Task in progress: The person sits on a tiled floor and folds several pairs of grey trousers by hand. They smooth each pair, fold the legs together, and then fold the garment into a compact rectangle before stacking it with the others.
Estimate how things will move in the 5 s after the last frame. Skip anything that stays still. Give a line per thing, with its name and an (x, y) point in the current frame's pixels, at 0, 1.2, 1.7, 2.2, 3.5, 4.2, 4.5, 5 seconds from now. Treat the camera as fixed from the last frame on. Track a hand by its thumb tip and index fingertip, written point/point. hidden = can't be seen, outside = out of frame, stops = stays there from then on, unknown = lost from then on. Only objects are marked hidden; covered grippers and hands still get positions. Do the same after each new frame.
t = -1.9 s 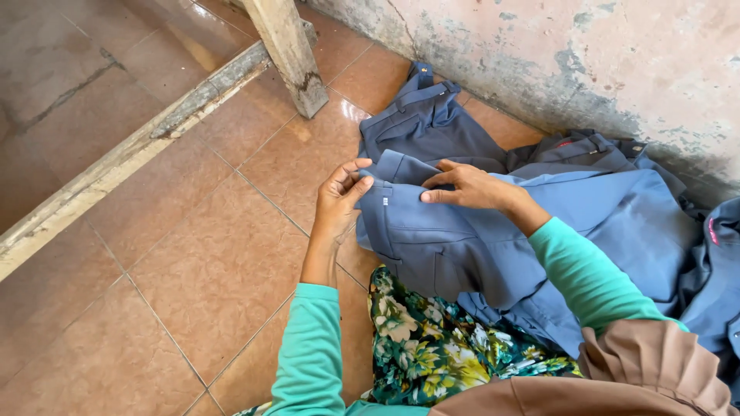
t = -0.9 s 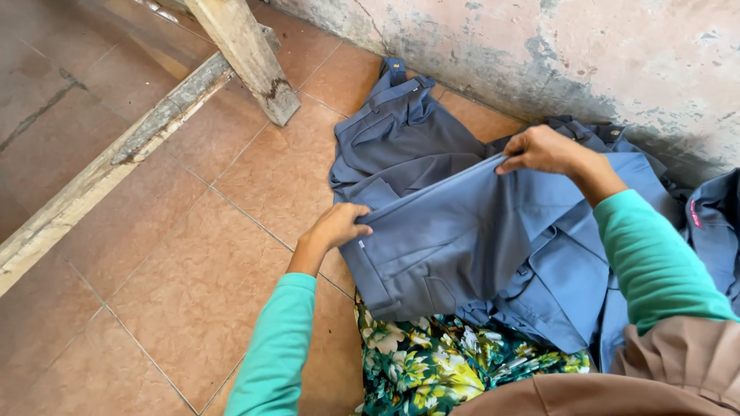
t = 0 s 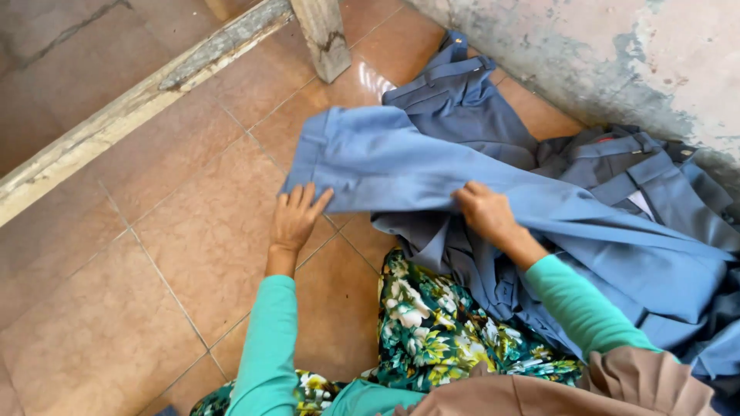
grey-blue trousers: (474, 185) (266, 276) (267, 283) (227, 312) (211, 324) (218, 315) stops
left hand: (318, 199)/(330, 191) (228, 310)/(264, 309) (178, 351)/(198, 358) (216, 359)/(240, 370) (220, 342)/(221, 353) (239, 350)/(239, 367) (257, 338)/(261, 353) (232, 349)/(221, 366)
right hand: (460, 200)/(459, 202) (271, 309)/(272, 306) (337, 285)/(331, 280) (305, 309)/(299, 306) (348, 274)/(347, 273) (362, 264)/(344, 265) (343, 263)/(353, 239) (328, 249)/(335, 241)

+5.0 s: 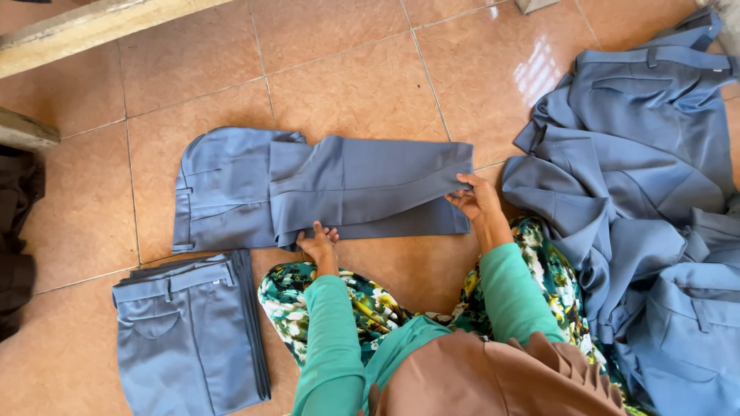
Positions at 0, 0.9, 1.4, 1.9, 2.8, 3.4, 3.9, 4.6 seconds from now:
grey-blue trousers: (326, 187) (327, 192) (331, 192) (384, 176) (397, 190) (351, 191) (354, 188) (412, 190)
left hand: (316, 222)/(299, 232) (320, 232)/(314, 234) (336, 227)/(329, 236) (429, 223)/(429, 207) (453, 247)/(453, 237) (447, 248)/(451, 239) (376, 227)/(361, 209) (365, 201)/(386, 196)
right hand: (455, 177)/(460, 174) (474, 198)/(480, 195) (471, 202)/(487, 189) (556, 135)/(563, 124) (552, 124)/(559, 102) (399, 199)/(397, 185) (471, 185)/(488, 176) (378, 186)/(387, 158)

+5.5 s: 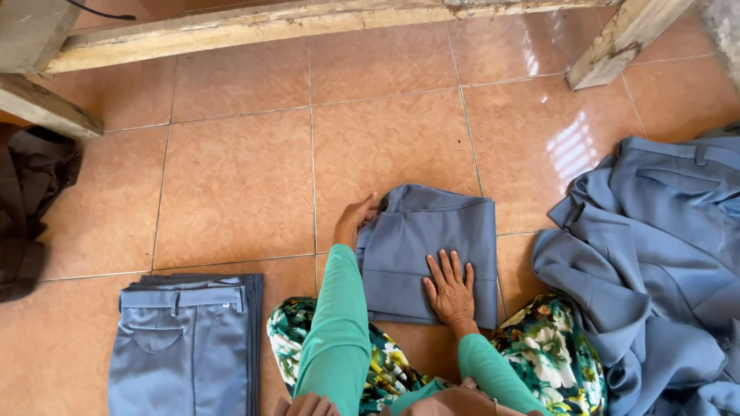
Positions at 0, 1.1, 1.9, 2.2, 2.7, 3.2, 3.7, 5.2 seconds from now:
grey-blue trousers: (428, 252) (419, 252) (414, 257) (419, 254) (421, 251) (393, 264) (407, 238) (402, 238)
left hand: (379, 193)/(376, 206) (344, 182)/(337, 177) (348, 240)/(345, 238) (361, 245)/(345, 239) (380, 264)/(352, 265) (354, 278)/(336, 275) (400, 222)/(383, 202) (408, 284)/(392, 292)
right hand: (424, 279)/(428, 256) (421, 279)/(430, 267) (430, 242)/(433, 221) (471, 217)/(479, 201) (424, 301)/(436, 268) (441, 315)/(427, 279) (452, 277)/(456, 265) (445, 294)/(450, 293)

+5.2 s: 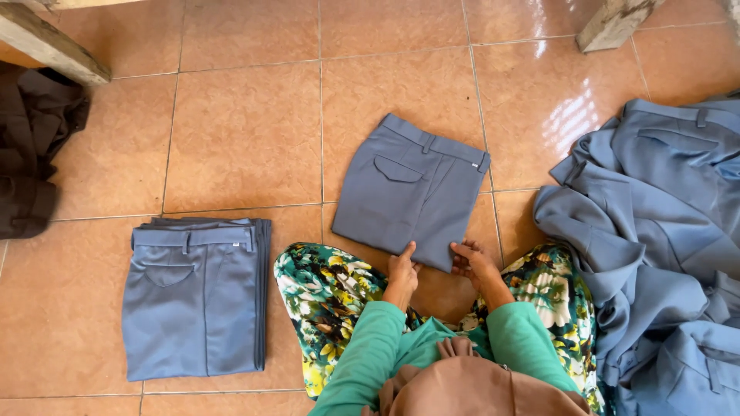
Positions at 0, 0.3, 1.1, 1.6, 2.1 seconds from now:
grey-blue trousers: (412, 192) (409, 204) (149, 280) (191, 305) (191, 307)
left hand: (416, 235)/(398, 246) (406, 241)/(391, 243) (170, 351)/(137, 349) (213, 367)/(192, 377) (211, 372)/(188, 387)
right hand: (451, 245)/(455, 245) (467, 190)/(470, 193) (206, 199)/(215, 176) (228, 247)/(238, 221) (235, 247)/(240, 223)

